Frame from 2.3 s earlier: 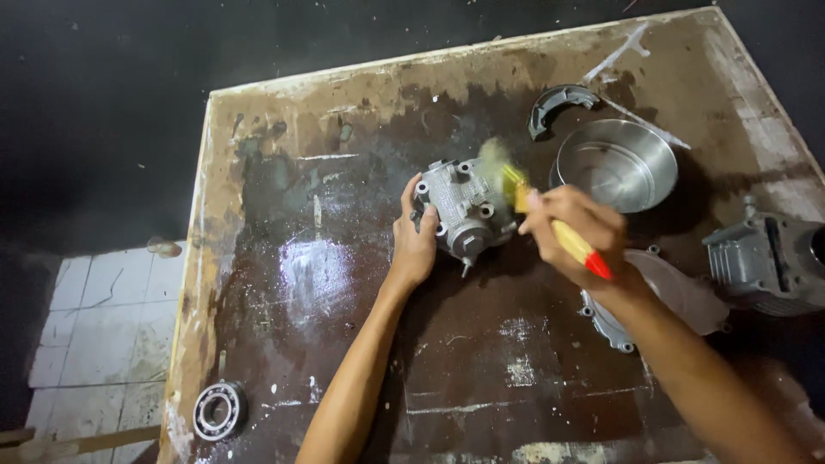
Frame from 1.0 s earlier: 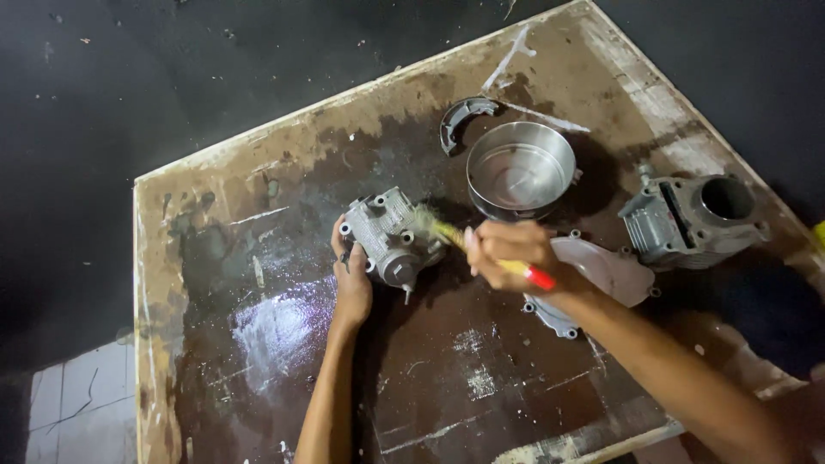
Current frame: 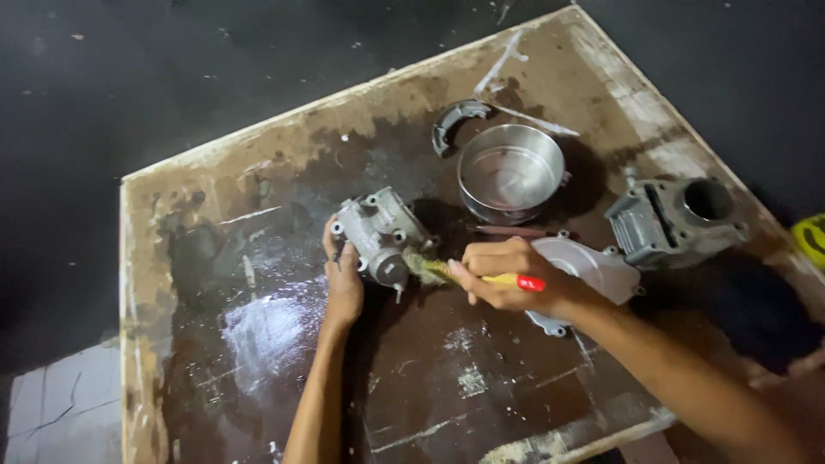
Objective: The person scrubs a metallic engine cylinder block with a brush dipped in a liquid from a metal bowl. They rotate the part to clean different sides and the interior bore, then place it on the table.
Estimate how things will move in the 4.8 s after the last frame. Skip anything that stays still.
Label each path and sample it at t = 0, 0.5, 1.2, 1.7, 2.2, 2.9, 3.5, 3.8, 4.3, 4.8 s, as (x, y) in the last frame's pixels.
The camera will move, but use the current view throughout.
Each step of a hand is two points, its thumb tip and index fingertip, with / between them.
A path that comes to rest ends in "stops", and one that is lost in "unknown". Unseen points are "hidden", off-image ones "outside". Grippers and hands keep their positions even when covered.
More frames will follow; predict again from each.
yellow paintbrush with red tip: (472, 275) (543, 161) (504, 153) (499, 150) (486, 141) (426, 238) (449, 236) (454, 265) (475, 259) (473, 291)
right hand: (465, 254)/(480, 272) (531, 142)/(541, 157) (493, 136)/(505, 151) (482, 135)/(494, 149) (489, 125)/(491, 127) (407, 216)/(420, 235) (437, 212)/(447, 234) (450, 238)/(462, 257) (463, 262)/(469, 274) (453, 282)/(463, 295)

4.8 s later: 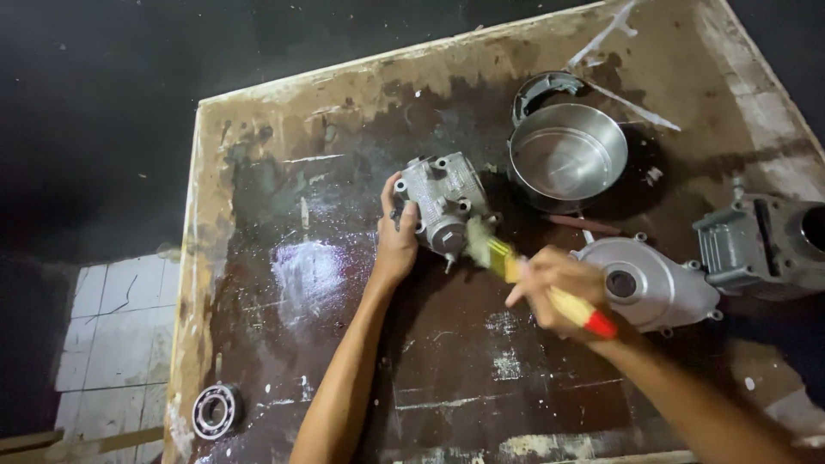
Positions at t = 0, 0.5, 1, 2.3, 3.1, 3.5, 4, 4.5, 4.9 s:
yellow paintbrush with red tip: (536, 284) (502, 294) (527, 277) (546, 258) (514, 206) (523, 219) (541, 198) (546, 204) (555, 192)
right hand: (517, 271)/(525, 285) (500, 291)/(508, 297) (527, 255)/(529, 260) (530, 256)/(540, 267) (492, 195)/(502, 218) (510, 188)/(521, 212) (525, 184)/(544, 203) (535, 184)/(554, 204) (548, 174)/(566, 197)

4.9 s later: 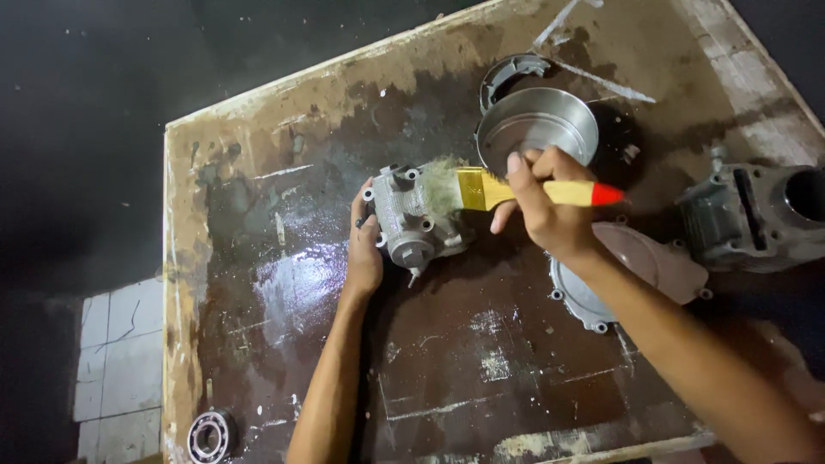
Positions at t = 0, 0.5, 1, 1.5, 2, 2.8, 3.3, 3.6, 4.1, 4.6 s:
yellow paintbrush with red tip: (520, 192) (485, 196) (386, 161) (385, 163) (407, 244) (471, 315) (489, 309) (508, 292) (509, 293) (526, 270)
left hand: (374, 219)/(373, 183) (378, 217)/(376, 180) (374, 216)/(374, 180) (368, 226)/(379, 182) (363, 223)/(374, 183) (357, 225)/(375, 182) (360, 223)/(375, 183) (362, 225)/(374, 183) (360, 218)/(369, 184) (366, 213)/(368, 181)
right hand: (510, 174)/(533, 195) (460, 185)/(473, 204) (366, 173)/(391, 182) (356, 164)/(392, 173) (384, 232)/(400, 243) (458, 317)/(459, 316) (504, 308)/(505, 305) (483, 287)/(493, 293) (502, 278)/(515, 294) (517, 246)/(529, 261)

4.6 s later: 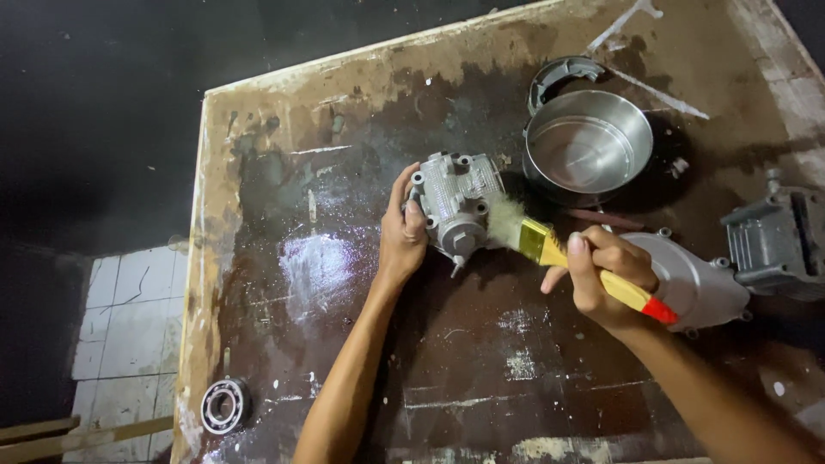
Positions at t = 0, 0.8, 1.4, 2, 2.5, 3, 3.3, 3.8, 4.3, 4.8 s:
grey metal engine cylinder head: (458, 205) (457, 237) (453, 207) (451, 205) (439, 211) stops
yellow paintbrush with red tip: (577, 264) (573, 271) (548, 199) (565, 210) (563, 246) (534, 250) (544, 241) (630, 132) (582, 152) (577, 139)
left hand: (415, 194)/(413, 165) (407, 197)/(428, 192) (395, 181)/(422, 174) (391, 195)/(411, 187) (398, 208)/(401, 202) (430, 226)/(403, 189) (431, 231)/(402, 193) (417, 227)/(390, 196) stops
right hand: (570, 240)/(582, 256) (581, 249)/(594, 260) (543, 175)/(550, 192) (550, 188)/(544, 219) (546, 236)/(552, 257) (531, 226)/(538, 244) (530, 225)/(539, 240) (624, 99)/(638, 123) (578, 130)/(587, 132) (557, 136)/(574, 147)

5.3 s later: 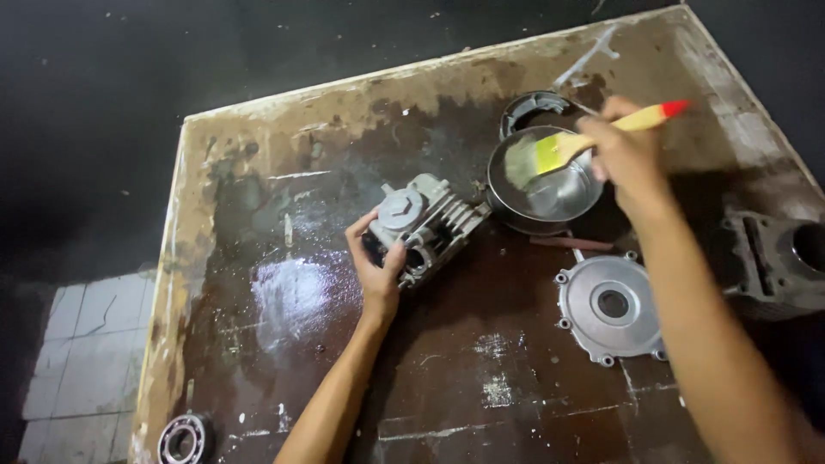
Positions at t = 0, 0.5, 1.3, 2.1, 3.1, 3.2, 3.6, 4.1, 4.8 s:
yellow paintbrush with red tip: (588, 138) (484, 260) (524, 220) (523, 221) (511, 249) (514, 235) (522, 233) (526, 250) (526, 217)
right hand: (577, 125)/(598, 138) (474, 241)/(489, 263) (503, 195)/(510, 221) (495, 205)/(501, 230) (496, 216)/(500, 242) (489, 218)/(499, 248) (494, 205)/(503, 237) (502, 215)/(514, 238) (498, 195)/(503, 211)

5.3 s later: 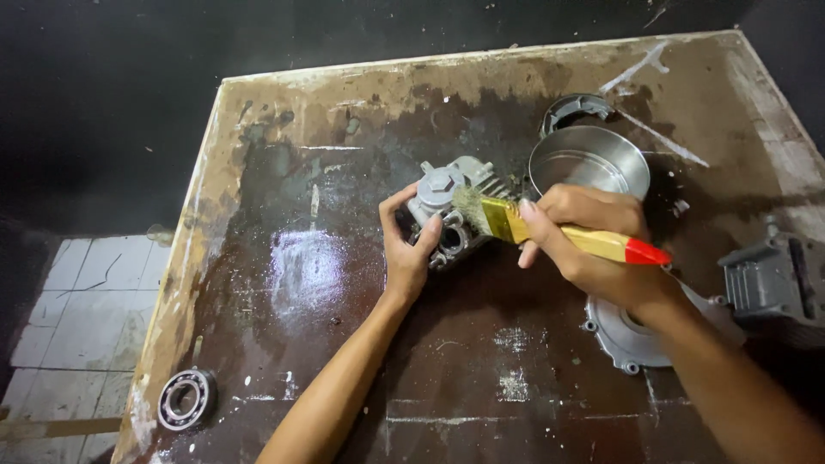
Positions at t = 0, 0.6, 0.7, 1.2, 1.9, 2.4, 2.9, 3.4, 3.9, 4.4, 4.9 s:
yellow paintbrush with red tip: (554, 232) (566, 218) (560, 212) (578, 197) (573, 221) (576, 206) (582, 198) (586, 192) (582, 196) (580, 209) (573, 206)
left hand: (437, 221)/(415, 189) (439, 220)/(417, 183) (441, 221)/(416, 181) (439, 219)/(416, 176) (450, 231)/(422, 175) (413, 208)/(419, 176) (400, 209)/(424, 177) (416, 210)/(419, 178) (394, 211)/(419, 177) (450, 228)/(413, 168) (419, 207)/(405, 171)
right hand: (534, 203)/(535, 227) (538, 193)/(541, 222) (538, 188)/(544, 219) (558, 170)/(560, 195) (551, 186)/(553, 216) (557, 177)/(564, 205) (568, 169)/(570, 196) (570, 161)/(580, 193) (566, 162)/(577, 193) (556, 177)/(561, 198) (551, 175)/(561, 199)

